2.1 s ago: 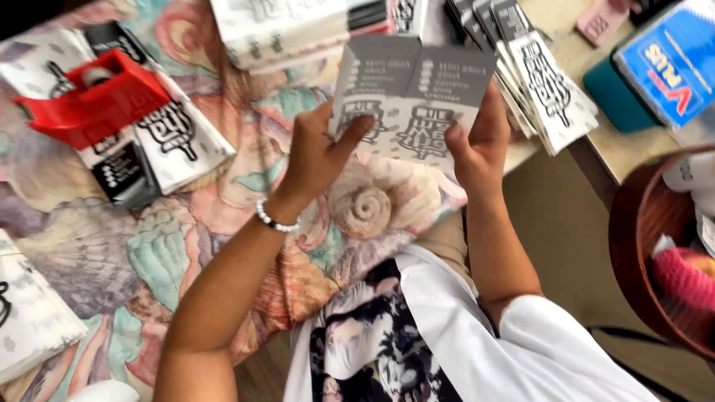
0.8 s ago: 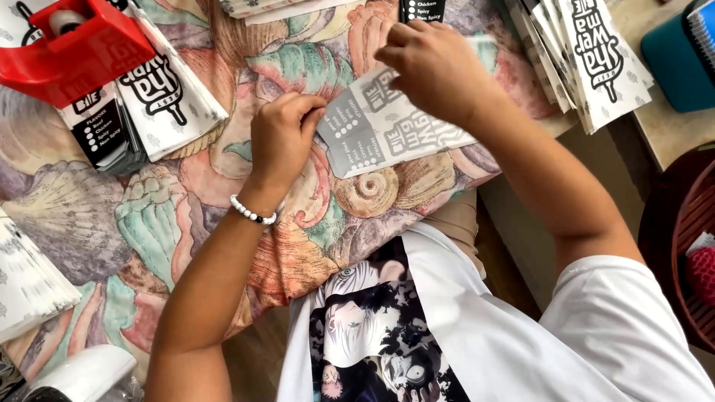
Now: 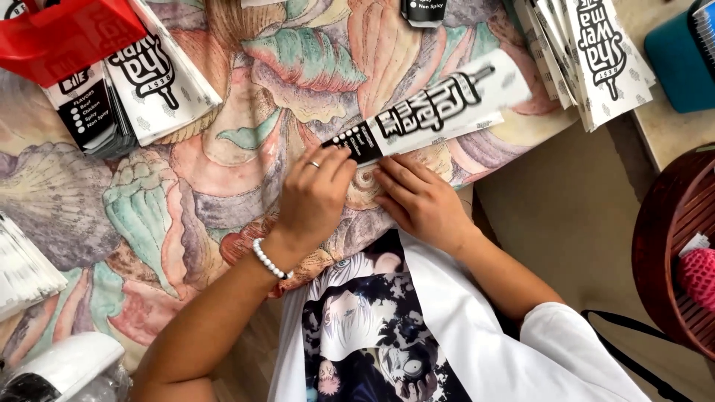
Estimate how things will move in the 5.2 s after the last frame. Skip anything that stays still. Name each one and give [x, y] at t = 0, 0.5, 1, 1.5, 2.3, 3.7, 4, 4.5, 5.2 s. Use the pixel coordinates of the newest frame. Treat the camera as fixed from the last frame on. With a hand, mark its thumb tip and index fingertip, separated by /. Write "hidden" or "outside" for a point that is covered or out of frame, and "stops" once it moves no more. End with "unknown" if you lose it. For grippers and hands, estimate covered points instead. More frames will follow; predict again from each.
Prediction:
left hand: [351, 168]/[354, 164] [347, 171]/[352, 167] [352, 174]/[357, 170] [352, 174]/[356, 169] [346, 165]/[352, 168] [337, 172]/[351, 166] [333, 173]/[353, 161] [339, 173]/[352, 162] [347, 179]/[369, 167]
right hand: [375, 198]/[374, 174] [383, 160]/[379, 158] [380, 160]/[379, 159] [400, 156]/[400, 152] [421, 152]/[420, 149] [474, 132]/[468, 130] [474, 134]/[468, 132] [394, 159]/[390, 157] [428, 152]/[419, 148]

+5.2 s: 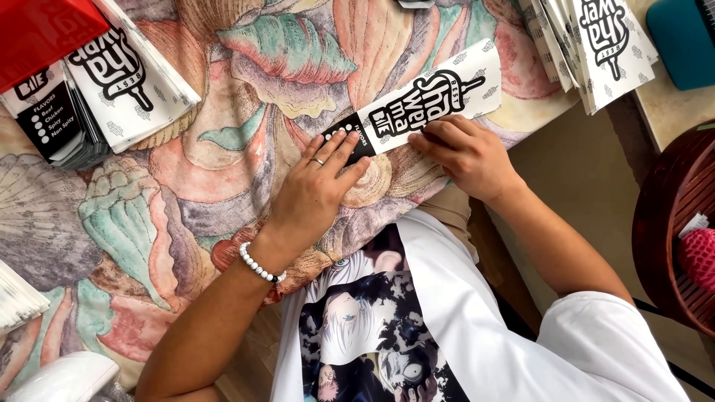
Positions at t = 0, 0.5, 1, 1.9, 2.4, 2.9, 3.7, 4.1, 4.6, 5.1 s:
black-and-white printed shawarma paper wrapper: [416, 105] [418, 106] [433, 100] [419, 99] [418, 104] [419, 105] [412, 101] [413, 103] [424, 104] [456, 107]
left hand: [342, 176]/[364, 162] [340, 168]/[355, 156] [340, 170]/[354, 162] [354, 183]/[379, 148] [356, 175]/[368, 155] [342, 164]/[367, 152] [344, 170]/[386, 137] [353, 171]/[364, 140] [351, 142]/[344, 123] [378, 120]/[374, 114]
right hand: [427, 144]/[416, 140] [435, 132]/[425, 132] [356, 130]/[356, 125] [429, 122]/[418, 111] [479, 120]/[465, 119] [480, 121]/[465, 118] [498, 45]/[482, 37] [463, 128]/[456, 129] [473, 129]/[464, 130] [390, 124]/[403, 88]

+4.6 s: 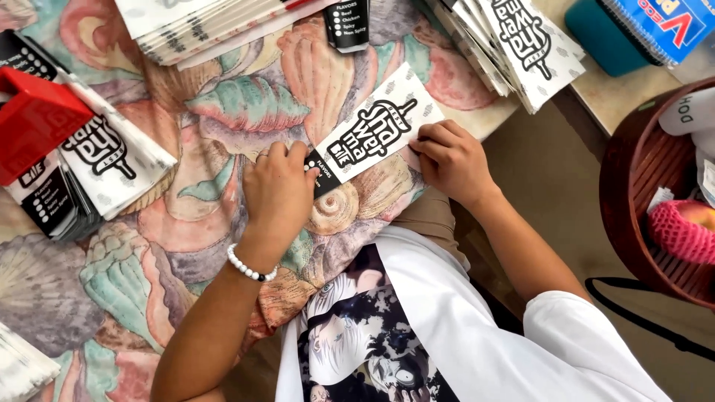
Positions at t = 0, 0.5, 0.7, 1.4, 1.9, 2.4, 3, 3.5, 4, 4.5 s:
black-and-white printed shawarma paper wrapper: [372, 133] [386, 134] [387, 150] [412, 115] [540, 9] [495, 17] stops
black-and-white printed shawarma paper wrapper: [184, 7] [184, 7] [184, 7] [184, 7] [184, 7] [184, 7] outside outside outside outside
left hand: [316, 176]/[306, 161] [324, 156]/[319, 152] [312, 157]/[317, 162] [338, 122]/[333, 120] [253, 24]/outside [198, 30]/outside outside [155, 18]/outside [156, 6]/[151, 8] outside
right hand: [422, 147]/[415, 149] [331, 159]/[333, 127] [353, 157]/[372, 155] [418, 101]/[428, 105] outside/[563, 5] outside outside outside outside outside

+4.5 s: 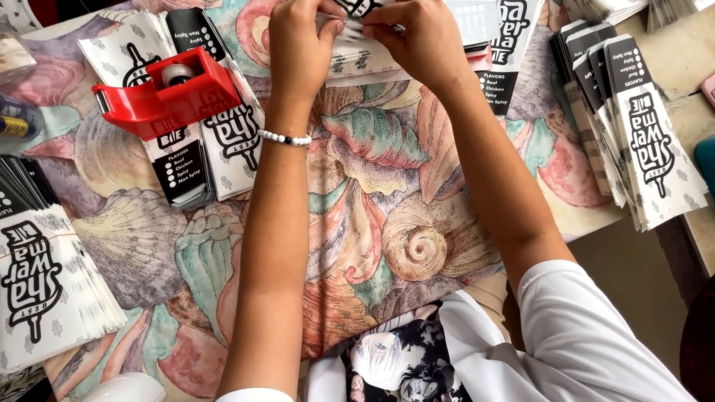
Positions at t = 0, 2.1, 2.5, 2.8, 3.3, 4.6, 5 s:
black-and-white printed shawarma paper wrapper: [374, 7] hidden [460, 62] [443, 90] [445, 138] [445, 136] [448, 130]
left hand: [344, 20]/[339, 16] outside [353, 79]/[366, 78] [311, 130]/[278, 88] [368, 144]/[367, 126] [375, 148]/[372, 131] [374, 146]/[373, 130]
right hand: [368, 26]/[365, 23] outside [583, 16]/[516, 18] [514, 85]/[504, 71] [513, 136]/[513, 105] [510, 142]/[537, 83] [508, 139]/[535, 83]

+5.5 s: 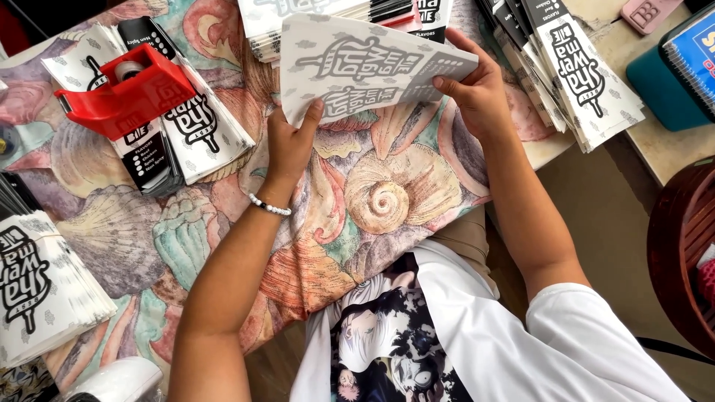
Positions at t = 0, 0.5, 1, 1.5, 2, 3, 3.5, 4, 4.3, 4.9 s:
black-and-white printed shawarma paper wrapper: [369, 69] [374, 70] [374, 67] [363, 66] [363, 88] [393, 178] stops
left hand: [319, 104]/[319, 93] [321, 102]/[321, 95] [322, 102]/[322, 95] [320, 104]/[321, 93] [321, 150]/[342, 124] [328, 127]/[330, 123] [323, 133]/[325, 134] [318, 130]/[326, 140] [317, 133]/[315, 137] [337, 148]/[349, 127]
right hand: [434, 84]/[446, 35] [429, 83]/[431, 65] [426, 85]/[428, 62] [408, 26]/outside [380, 16]/[382, 17] [368, 126]/[363, 126] [371, 132]/[364, 131] [364, 133]/[362, 135] [371, 135]/[343, 132] [368, 136]/[364, 140]

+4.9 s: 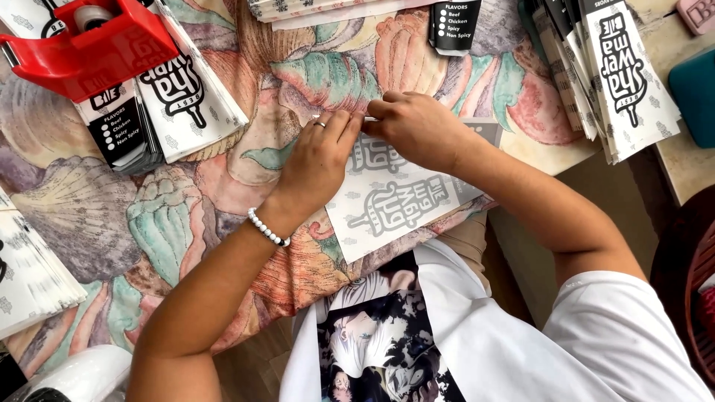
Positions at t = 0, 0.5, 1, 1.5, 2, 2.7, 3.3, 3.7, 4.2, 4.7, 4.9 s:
black-and-white printed shawarma paper wrapper: [400, 181] [405, 178] [408, 179] [411, 178] [412, 178] [412, 177] [414, 177] [406, 176] [402, 182] [397, 179] [400, 184]
left hand: [343, 138]/[358, 115] [347, 142]/[361, 117] [344, 140]/[363, 116] [347, 139]/[377, 120] [346, 137]/[389, 114] [356, 137]/[393, 114] [356, 144]/[393, 115] [345, 140]/[362, 117] [344, 141]/[364, 121] [343, 139]/[352, 123] [352, 142]/[362, 124]
right hand: [379, 127]/[374, 131] [459, 114]/[441, 117] [469, 124]/[450, 117] [470, 125]/[443, 121] [473, 127]/[434, 116] [480, 129]/[439, 117] [450, 128]/[444, 115] [471, 139]/[466, 124] [386, 137]/[385, 131] [461, 130]/[462, 121] [394, 142]/[390, 124]

